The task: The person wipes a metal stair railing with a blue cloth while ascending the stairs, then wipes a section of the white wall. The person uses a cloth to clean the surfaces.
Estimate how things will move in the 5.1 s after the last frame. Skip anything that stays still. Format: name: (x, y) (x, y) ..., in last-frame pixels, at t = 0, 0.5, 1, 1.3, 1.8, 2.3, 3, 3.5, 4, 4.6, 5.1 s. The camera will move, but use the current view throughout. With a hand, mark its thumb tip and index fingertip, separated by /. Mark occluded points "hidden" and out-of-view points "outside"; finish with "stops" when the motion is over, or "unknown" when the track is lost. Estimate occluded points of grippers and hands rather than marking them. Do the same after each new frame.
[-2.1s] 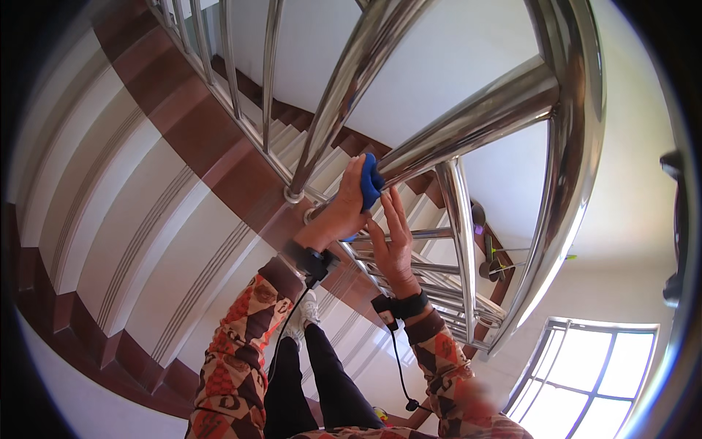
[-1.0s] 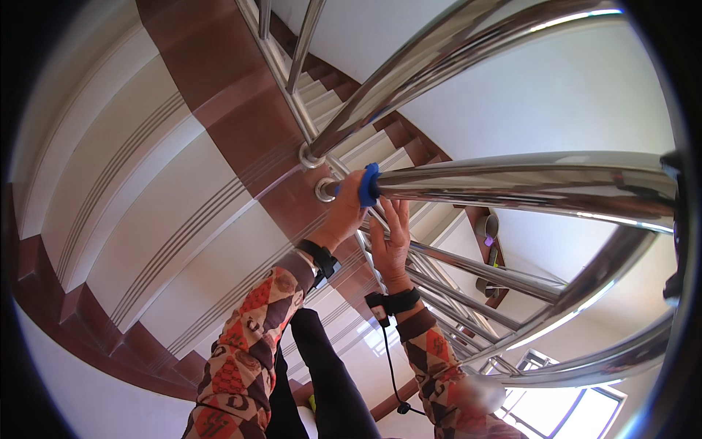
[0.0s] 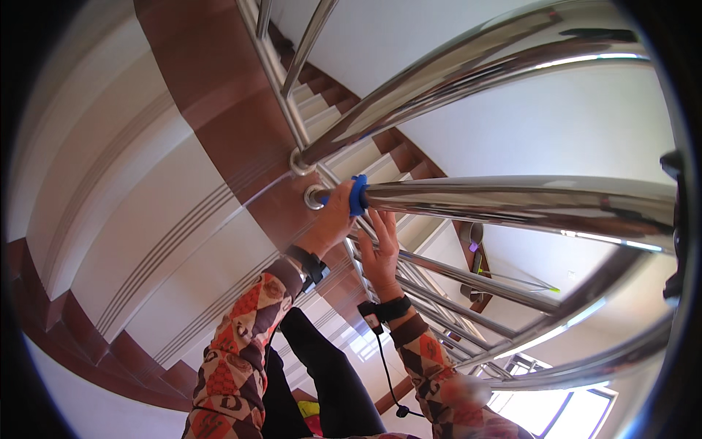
blue cloth: (358, 195) (499, 150) (526, 102) (545, 110) hidden hidden hidden hidden (540, 42) (466, 93) (369, 126)
left hand: (358, 208)/(358, 179) (492, 179)/(505, 107) (547, 102)/(517, 76) (548, 141)/(541, 43) unknown
right hand: (361, 233)/(368, 207) (478, 244)/(527, 198) (561, 189)/(594, 148) (599, 252)/(641, 193) unknown

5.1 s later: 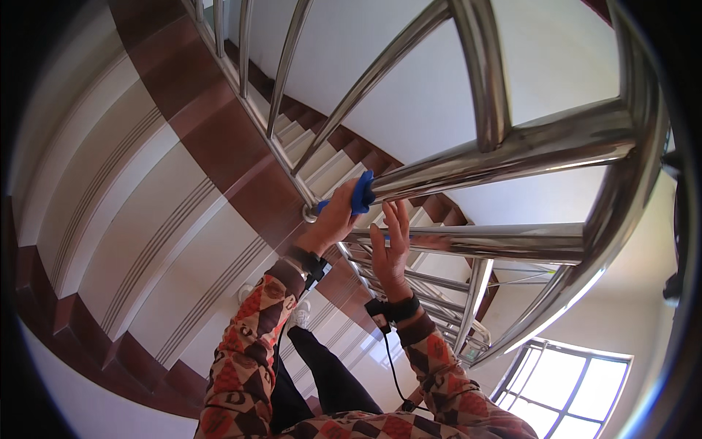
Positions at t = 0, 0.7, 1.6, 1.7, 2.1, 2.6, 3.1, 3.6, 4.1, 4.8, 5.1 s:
blue cloth: (362, 192) (339, 205) (376, 195) (378, 175) (457, 27) outside outside hidden hidden hidden hidden
left hand: (363, 208)/(364, 177) (340, 215)/(340, 190) (368, 206)/(377, 171) (370, 196)/(377, 151) (441, 73)/(472, 14) outside outside unknown
right hand: (375, 230)/(384, 204) (348, 233)/(352, 214) (366, 226)/(385, 199) (376, 226)/(400, 196) (465, 168)/(506, 119) (414, 85)/(445, 42) (390, 35)/outside outside unknown

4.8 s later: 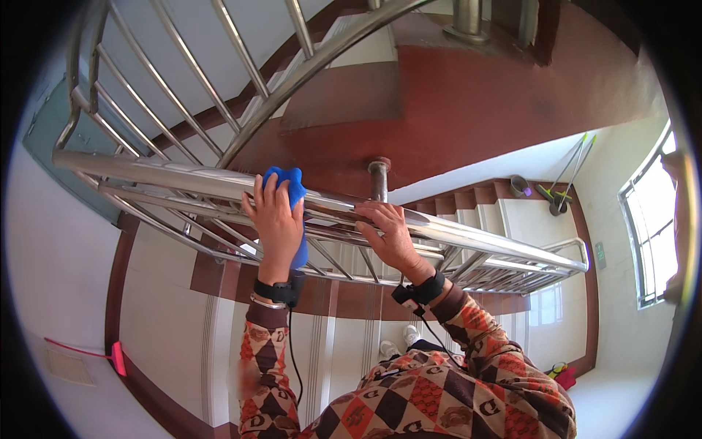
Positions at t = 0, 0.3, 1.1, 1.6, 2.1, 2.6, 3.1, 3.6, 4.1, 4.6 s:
blue cloth: (288, 189) (384, 209) (442, 227) (356, 212) (319, 204) (243, 190) (298, 238) (373, 243) (362, 241) (347, 237)
left hand: (303, 199)/(290, 182) (384, 226)/(383, 204) (440, 240)/(443, 221) (354, 227)/(353, 206) (322, 221)/(314, 202) (251, 200)/(238, 186) (318, 251)/(308, 234) (373, 260)/(370, 241) (364, 254)/(359, 236) (354, 252)/(348, 236)
right hand: (363, 228)/(361, 212) (413, 232)/(411, 219) (457, 228)/(456, 219) (380, 232)/(375, 213) (348, 235)/(339, 217) (333, 231)/(322, 212) (349, 261)/(343, 243) (383, 262)/(381, 244) stops

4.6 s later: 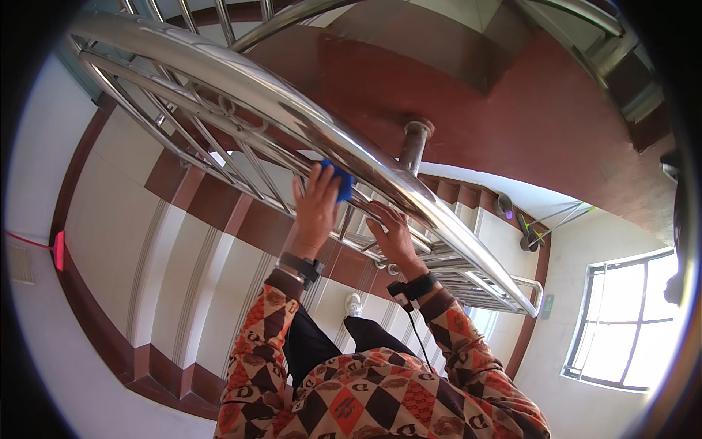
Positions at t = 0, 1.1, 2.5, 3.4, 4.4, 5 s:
blue cloth: (338, 182) (361, 227) (355, 237) (321, 192) (324, 207) (330, 221)
left hand: (338, 201)/(340, 181) (363, 235)/(356, 219) (356, 243)/(353, 233) (330, 200)/(311, 175) (328, 217)/(322, 199) (334, 227)/(328, 215)
right hand: (370, 223)/(373, 205) (374, 248)/(371, 229) (360, 249)/(357, 237) (338, 222)/(336, 197) (331, 223)/(323, 208) (336, 233)/(329, 220)

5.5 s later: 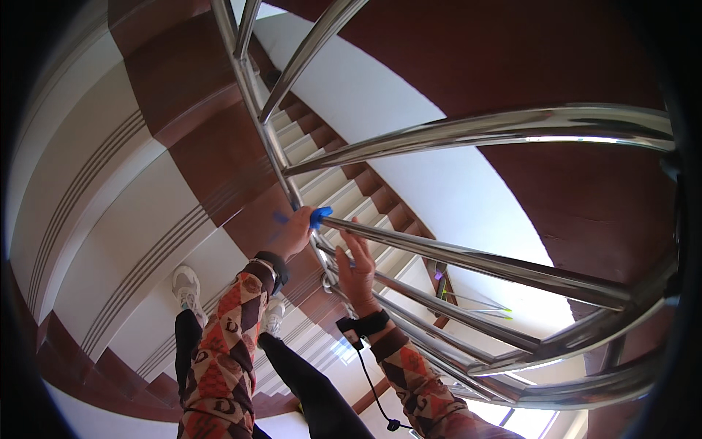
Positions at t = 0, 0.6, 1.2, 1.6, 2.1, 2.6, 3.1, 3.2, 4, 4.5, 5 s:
blue cloth: (318, 216) (382, 216) (486, 101) (425, 133) (347, 148) (319, 170) (304, 177) (308, 170) outside (372, 47) (312, 113)
left hand: (310, 227)/(318, 212) (373, 242)/(389, 188) (469, 153)/(501, 72) (413, 171)/(440, 121) (344, 169)/(357, 135) (314, 184)/(324, 162) (304, 189)/(313, 172) (304, 185)/(313, 168) unknown
right hand: (336, 251)/(338, 230) (394, 306)/(433, 260) (467, 223)/(522, 155) (433, 195)/(458, 143) (349, 190)/(357, 155) (332, 204)/(336, 173) (318, 204)/(318, 179) (318, 200)/(319, 175) (539, 24)/(558, 3) (393, 58)/(424, 18) (309, 124)/(322, 89)

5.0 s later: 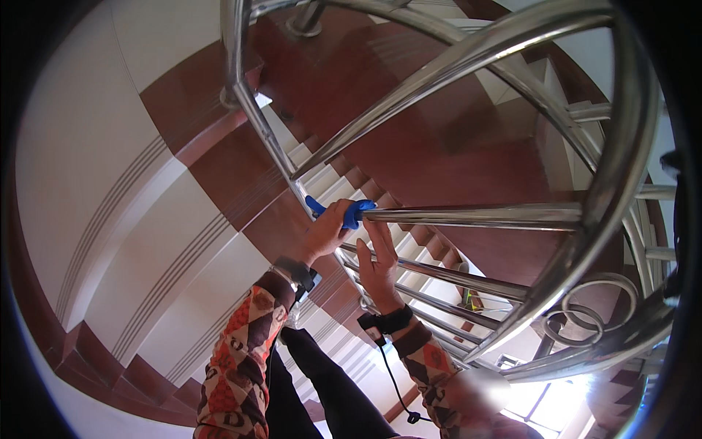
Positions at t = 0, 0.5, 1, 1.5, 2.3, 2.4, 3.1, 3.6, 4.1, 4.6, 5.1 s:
blue cloth: (355, 213) (346, 216) (358, 213) (389, 91) (393, 124) (394, 126) (345, 160) (331, 168) (237, 37) hidden outside
left hand: (351, 227)/(357, 204) (341, 224)/(349, 208) (353, 225)/(358, 210) (401, 146)/(396, 66) (386, 154)/(405, 109) (386, 156)/(406, 111) (341, 183)/(345, 150) (326, 180)/(332, 156) (259, 43)/(248, 13) unknown
right hand: (360, 242)/(365, 218) (352, 244)/(352, 221) (367, 250)/(369, 226) (428, 276)/(473, 205) (421, 167)/(434, 116) (418, 168)/(429, 120) (349, 194)/(351, 164) (335, 186)/(334, 162) (302, 150)/(362, 96) unknown

